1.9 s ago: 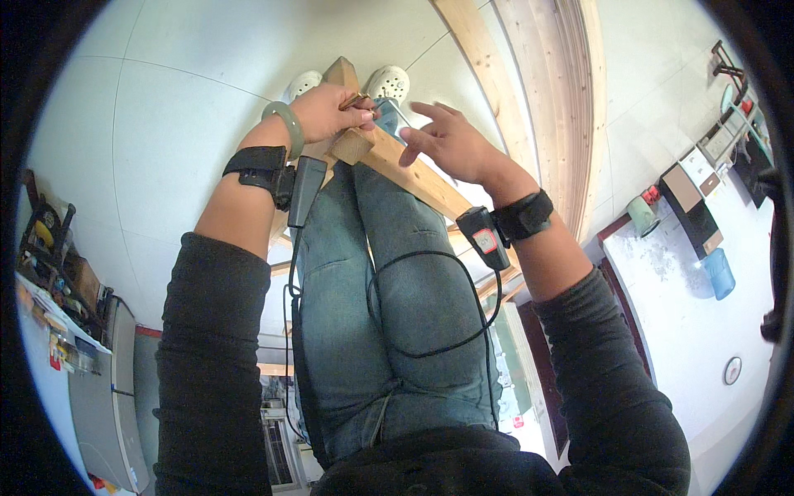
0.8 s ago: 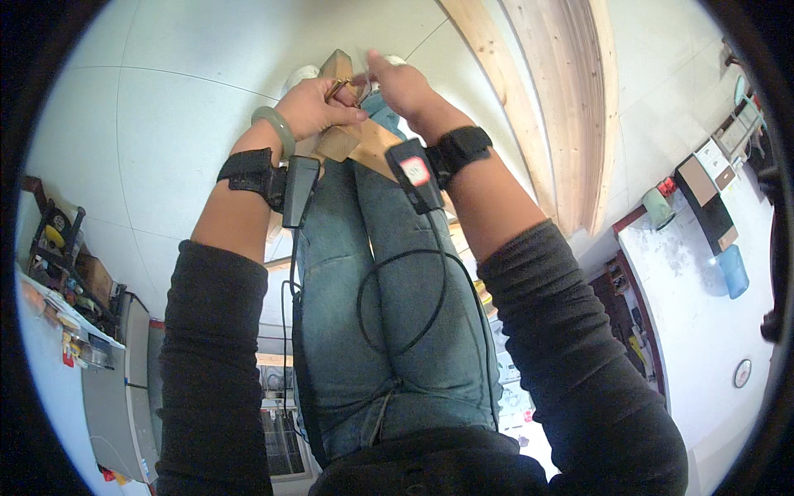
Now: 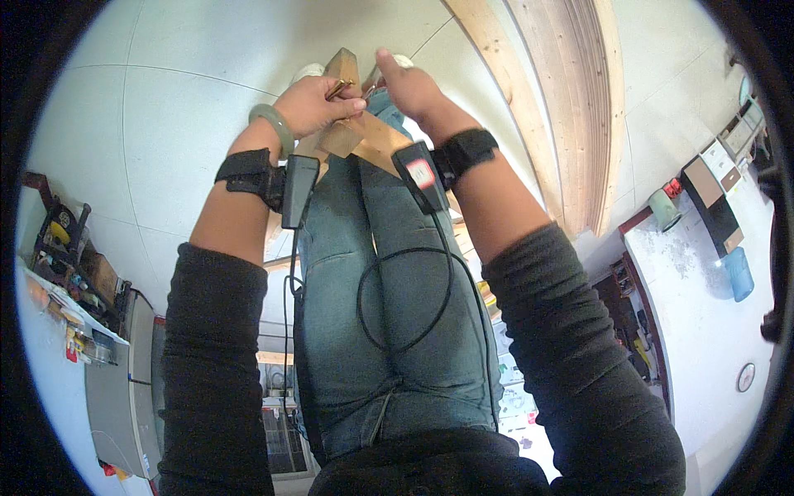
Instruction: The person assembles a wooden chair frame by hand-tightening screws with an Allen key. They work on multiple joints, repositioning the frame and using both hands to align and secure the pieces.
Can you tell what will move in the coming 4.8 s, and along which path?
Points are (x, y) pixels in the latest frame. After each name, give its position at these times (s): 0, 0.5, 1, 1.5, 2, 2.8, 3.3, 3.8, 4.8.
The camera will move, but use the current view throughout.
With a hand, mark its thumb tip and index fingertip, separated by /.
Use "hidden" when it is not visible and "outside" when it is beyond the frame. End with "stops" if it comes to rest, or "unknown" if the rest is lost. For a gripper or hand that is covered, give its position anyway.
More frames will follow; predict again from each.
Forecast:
silver Allen key: (373, 86) (379, 91) (296, 53) (384, 88) (386, 97) (393, 100) (295, 83) (373, 91) hidden
bunch of brass screws: (337, 88) (322, 90) (317, 85) (328, 84) (326, 82) (342, 90) (331, 95) (320, 101) hidden
brass screw: (365, 97) (358, 103) (357, 104) (356, 105) (353, 111) (363, 104) (357, 110) (352, 116) hidden
left hand: (363, 105)/(357, 106) (351, 96)/(356, 96) (339, 84)/(344, 92) (354, 84)/(356, 94) (352, 87)/(351, 98) (372, 112)/(359, 108) (342, 117)/(345, 112) (339, 117)/(353, 106) (357, 119)/(353, 101)
right hand: (380, 51)/(366, 89) (393, 89)/(387, 107) (316, 33)/(314, 74) (397, 64)/(386, 100) (401, 89)/(395, 110) (411, 93)/(402, 126) (325, 52)/(321, 92) (374, 54)/(363, 93) (338, 55)/(328, 92)

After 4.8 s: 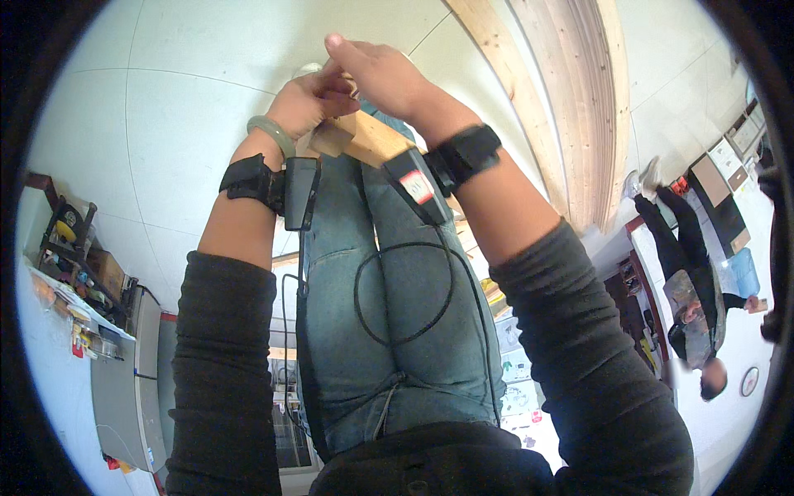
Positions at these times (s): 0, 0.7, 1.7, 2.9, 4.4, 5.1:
silver Allen key: hidden (281, 58) (340, 64) (373, 85) (378, 65) (399, 89)
bunch of brass screws: hidden (320, 89) (325, 97) (347, 92) stops
left hand: (354, 103)/(350, 87) (353, 108)/(347, 105) (360, 102)/(352, 99) (371, 111)/(362, 112) (372, 105)/(361, 98) (376, 107)/(359, 101)
right hand: (331, 39)/(325, 77) (335, 47)/(327, 70) (358, 42)/(341, 82) (376, 72)/(394, 92) (371, 62)/(362, 55) (416, 108)/(421, 101)

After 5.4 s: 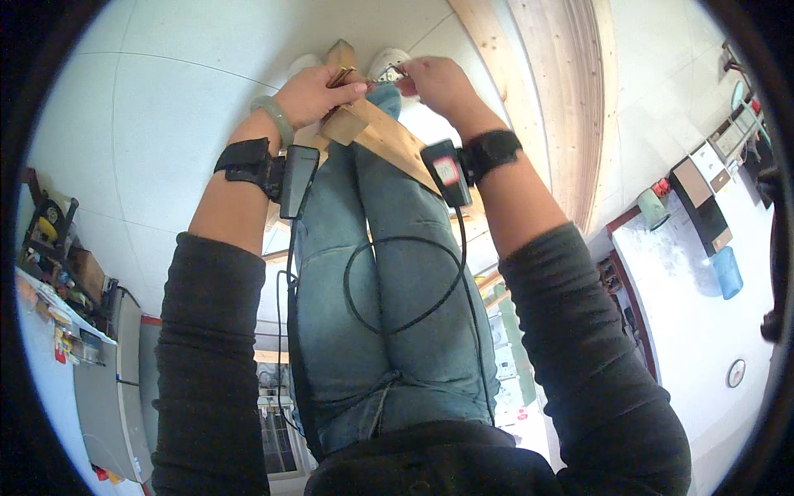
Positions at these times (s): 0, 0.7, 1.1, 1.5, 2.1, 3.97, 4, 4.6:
silver Allen key: (396, 69) (396, 38) (396, 18) outside outside (350, 60) (349, 59) (370, 49)
bunch of brass screws: (340, 76) (344, 74) (347, 83) (360, 96) (363, 139) (313, 122) (313, 122) (302, 132)
brass screw: (370, 86) (372, 86) (373, 95) (374, 104) (376, 120) (361, 98) stops
left hand: (366, 88)/(364, 88) (372, 93)/(366, 89) (374, 97)/(363, 91) (371, 97)/(358, 93) (363, 128)/(358, 119) (341, 121)/(327, 114) (343, 121)/(328, 113) (331, 166)/(308, 119)
right hand: (398, 79)/(399, 78) (397, 95)/(387, 91) (393, 102)/(380, 101) (406, 104)/(400, 109) (419, 6)/(422, 5) (370, 86)/(383, 87) (370, 87)/(380, 86) (360, 82)/(377, 84)

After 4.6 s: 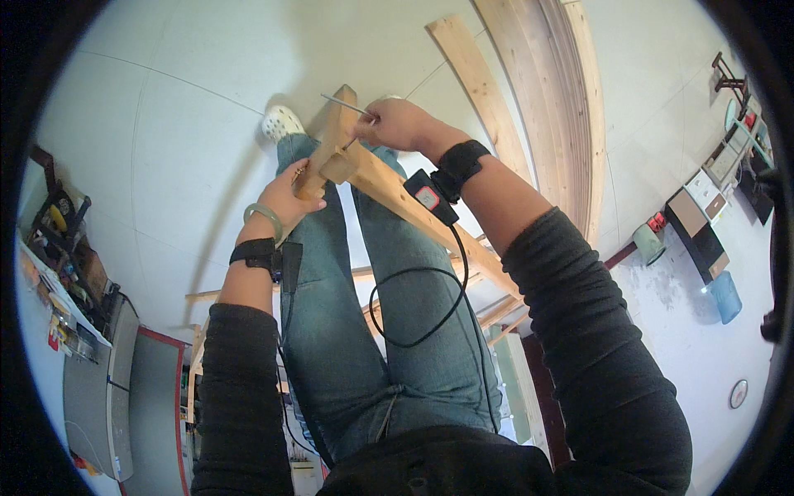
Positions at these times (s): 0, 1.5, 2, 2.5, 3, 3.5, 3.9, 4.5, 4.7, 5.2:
silver Allen key: (350, 107) (396, 76) (373, 117) (378, 125) (372, 127) (375, 133) (384, 134) (368, 127) (356, 124) (353, 112)
bunch of brass screws: (300, 172) (285, 117) (302, 101) (331, 110) (335, 110) (348, 114) (345, 115) (331, 117) (316, 117) (302, 134)
left hand: (323, 205)/(306, 161) (299, 112)/(309, 121) (324, 100)/(309, 117) (346, 122)/(343, 121) (353, 122)/(340, 122) (356, 123)/(343, 121) (354, 127)/(339, 121) (346, 125)/(336, 126) (332, 120)/(329, 123) (319, 129)/(320, 135)
right hand: (349, 132)/(365, 133) (377, 98)/(376, 116) (388, 118)/(375, 124) (384, 129)/(372, 131) (377, 131)/(366, 136) (376, 136)/(369, 141) (398, 145)/(390, 156) (392, 173)/(395, 166) (381, 174)/(383, 168) (350, 108)/(350, 110)

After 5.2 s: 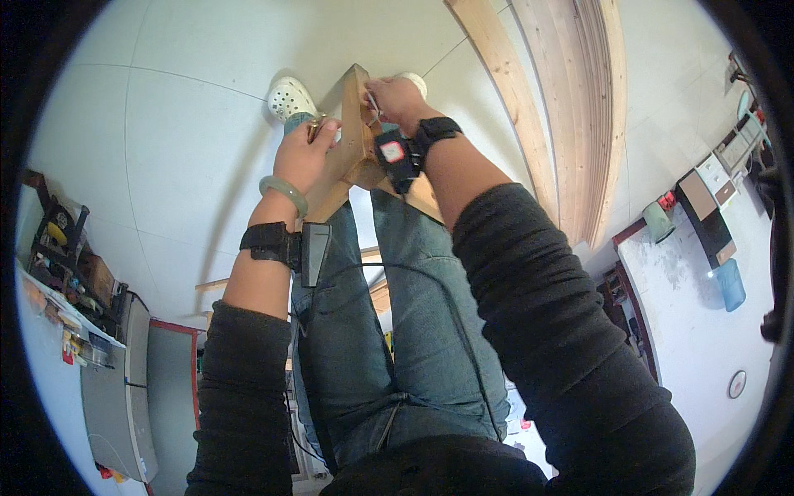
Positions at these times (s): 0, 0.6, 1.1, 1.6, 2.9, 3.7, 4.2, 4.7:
silver Allen key: (375, 105) (399, 113) (394, 129) (351, 81) hidden hidden hidden (326, 73)
bunch of brass screws: (314, 129) (309, 137) (319, 150) (320, 150) (323, 151) (323, 152) (334, 136) (329, 136)
left hand: (335, 123)/(334, 127) (324, 131)/(329, 135) (330, 140)/(326, 145) (329, 141)/(325, 148) (330, 139)/(326, 148) (331, 143)/(328, 148) (344, 132)/(335, 147) (343, 132)/(337, 147)
right hand: (365, 93)/(364, 95) (404, 115)/(405, 136) (406, 113)/(401, 135) (361, 102)/(362, 106) (404, 124)/(418, 127) (389, 114)/(391, 118) (366, 111)/(362, 123) (345, 82)/(345, 92)

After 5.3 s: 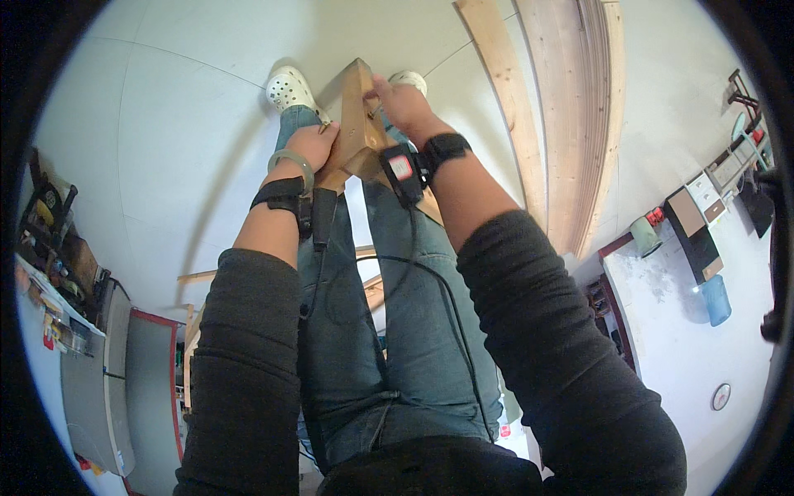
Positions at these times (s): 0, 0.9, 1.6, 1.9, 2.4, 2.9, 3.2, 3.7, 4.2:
silver Allen key: (376, 99) hidden (332, 74) (395, 105) (369, 82) (341, 60) (400, 109) (363, 98) (344, 58)
right hand: (367, 87)/(368, 100) (351, 80)/(344, 99) (357, 71)/(344, 93) (407, 101)/(402, 129) (385, 81)/(372, 110) (366, 61)/(353, 93) (409, 103)/(404, 137) (368, 69)/(356, 96) (365, 57)/(355, 86)

